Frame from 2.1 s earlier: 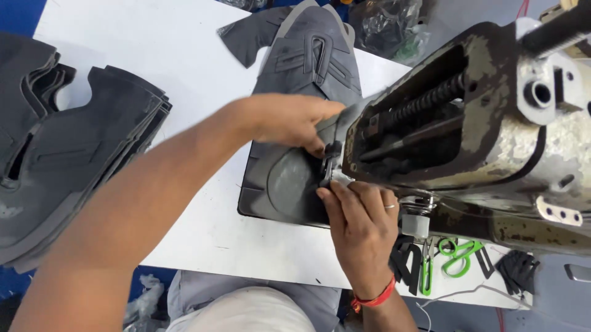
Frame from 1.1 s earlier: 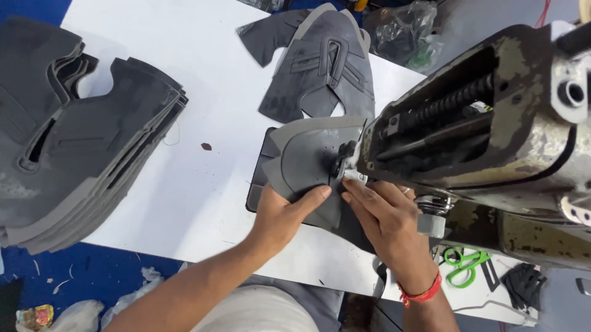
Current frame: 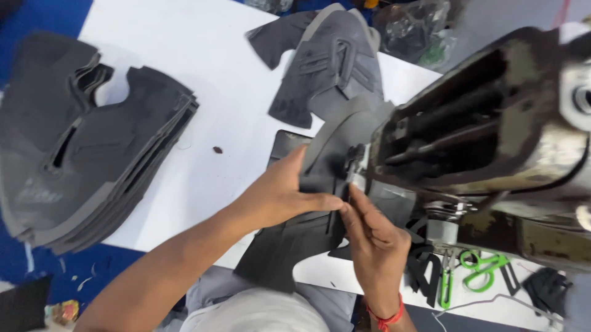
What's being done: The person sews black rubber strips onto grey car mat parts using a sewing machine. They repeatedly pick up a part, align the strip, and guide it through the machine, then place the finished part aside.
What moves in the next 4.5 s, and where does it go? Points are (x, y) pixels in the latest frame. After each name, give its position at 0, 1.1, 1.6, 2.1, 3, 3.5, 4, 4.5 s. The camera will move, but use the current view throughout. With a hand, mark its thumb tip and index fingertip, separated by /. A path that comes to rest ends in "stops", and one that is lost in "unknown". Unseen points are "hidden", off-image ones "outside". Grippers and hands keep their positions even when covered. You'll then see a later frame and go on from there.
dark grey notched panel with black strip attached: (332, 189) (333, 177) (339, 163) (318, 158) (329, 218) (320, 214) (326, 191) (325, 175)
left hand: (339, 204)/(325, 146) (337, 184)/(338, 131) (342, 153)/(341, 113) (309, 166)/(308, 144) (348, 192)/(341, 164) (334, 204)/(328, 181) (330, 200)/(314, 178) (327, 188)/(316, 186)
right hand: (344, 209)/(353, 187) (341, 212)/(353, 189) (344, 198)/(351, 182) (340, 222)/(352, 194) (331, 263)/(377, 208) (310, 263)/(353, 214) (320, 242)/(362, 199) (331, 211)/(369, 174)

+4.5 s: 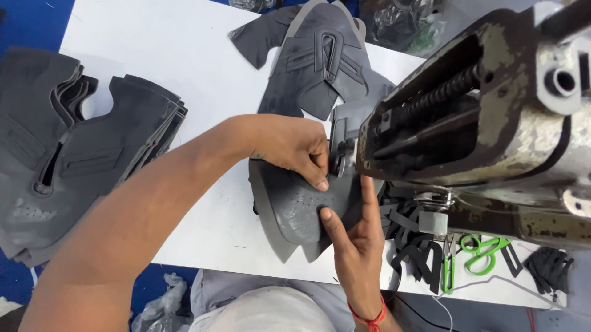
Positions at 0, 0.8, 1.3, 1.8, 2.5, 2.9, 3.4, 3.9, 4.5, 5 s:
dark grey notched panel with black strip attached: (319, 175) (317, 153) (310, 154) (303, 172) (311, 185) (315, 181) (317, 158) (318, 136) (325, 121) (306, 129)
left hand: (321, 189)/(310, 187) (337, 185)/(323, 178) (347, 185)/(318, 183) (334, 184)/(315, 186) (331, 187)/(318, 190) (322, 215)/(325, 182) (327, 190)/(335, 153) (328, 165)/(345, 135) (299, 118)/(274, 80) (282, 124)/(277, 91)
right hand: (327, 212)/(363, 171) (369, 176)/(373, 166) (385, 162)/(391, 143) (340, 217)/(359, 185) (325, 259)/(350, 216) (353, 241)/(362, 206) (365, 202)/(371, 177) (388, 175)/(374, 157) (400, 160)/(404, 136) (389, 171)/(389, 158)

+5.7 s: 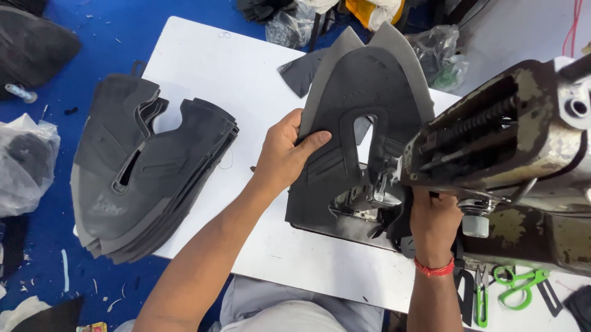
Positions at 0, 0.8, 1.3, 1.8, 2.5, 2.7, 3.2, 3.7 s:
dark grey notched panel with black strip attached: (360, 138) (367, 158) stops
left hand: (329, 134)/(325, 121) (305, 112)/(288, 88) unknown
right hand: (418, 180)/(423, 186) (414, 188)/(416, 174) (460, 207)/(466, 193) (407, 208)/(409, 199) (428, 200)/(425, 189) (436, 190)/(428, 181) (451, 186)/(441, 182) (444, 200)/(444, 196)

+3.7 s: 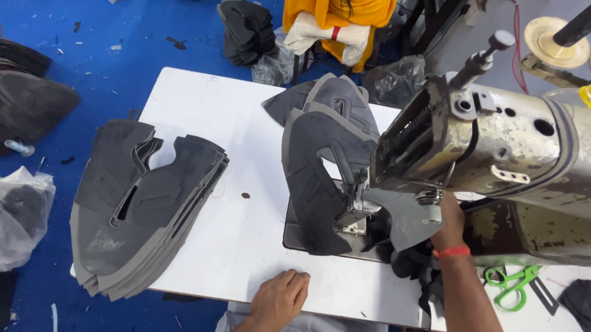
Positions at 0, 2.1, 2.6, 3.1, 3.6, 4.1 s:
dark grey notched panel: (137, 203) (130, 187) (269, 263) (366, 258) (346, 232) (343, 233)
left hand: (305, 286)/(303, 279) (117, 183)/(78, 175) (210, 294)/(203, 243) (326, 265)/(331, 246) (318, 213)/(323, 208) (328, 265)/(338, 255)

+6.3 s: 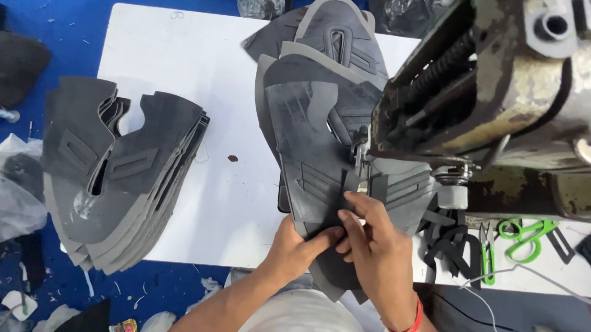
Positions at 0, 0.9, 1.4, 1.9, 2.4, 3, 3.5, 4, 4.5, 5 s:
dark grey notched panel with black strip attached: (314, 88) (314, 88) (314, 88) (306, 121) outside hidden hidden hidden hidden hidden
dark grey notched panel: (344, 194) (347, 184) (348, 187) (358, 189) (351, 185) (346, 176) (349, 154) (348, 147) (356, 149) (361, 151)
black U-shaped rubber strip: (351, 210) (360, 197) (359, 189) (366, 198) (364, 198) (358, 181) (361, 158) (358, 155) (367, 140) (368, 150)
left hand: (335, 233)/(338, 224) (341, 221)/(347, 212) (347, 217)/(350, 209) (349, 218)/(350, 205) (348, 215)/(351, 208) (347, 208)/(349, 196) (354, 178)/(360, 171) (349, 175)/(325, 148) (355, 149)/(328, 101) (367, 137)/(403, 112)
right hand: (346, 219)/(353, 201) (356, 201)/(355, 181) (363, 192)/(360, 182) (340, 67)/(349, 60) (403, 22)/(416, 18) (384, 196)/(356, 168) (385, 187)/(368, 162) (372, 189)/(377, 169) (370, 176)/(380, 163) (374, 180)/(395, 153)

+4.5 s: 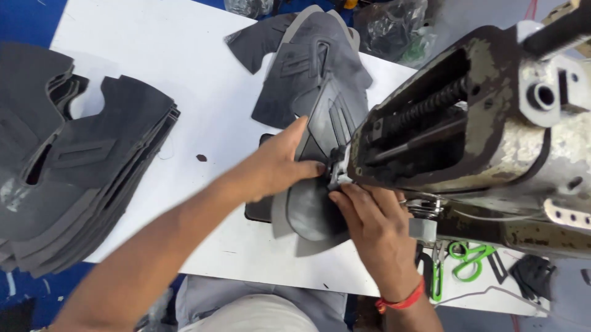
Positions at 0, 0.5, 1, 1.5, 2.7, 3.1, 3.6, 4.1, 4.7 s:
dark grey notched panel: (323, 166) (327, 168) (332, 180) (326, 185) (308, 199) (310, 194) (318, 177) (312, 166) (301, 173)
black U-shaped rubber strip: (334, 159) (335, 168) (331, 179) (325, 187) (323, 194) (323, 189) (329, 166) (322, 138) (305, 138)
left hand: (322, 164)/(301, 114) (335, 155)/(371, 136) (255, 160)/(296, 160) (320, 201)/(319, 197) (320, 203)/(303, 145) (315, 197)/(314, 143) (324, 167)/(316, 118) (308, 150)/(298, 116) (286, 142)/(288, 108)
right hand: (333, 196)/(344, 184) (336, 199)/(359, 175) (341, 208)/(350, 178) (337, 206)/(338, 185) (334, 217)/(337, 195) (322, 219)/(332, 198) (328, 207)/(337, 189) (332, 209)/(339, 187) (340, 221)/(346, 193)

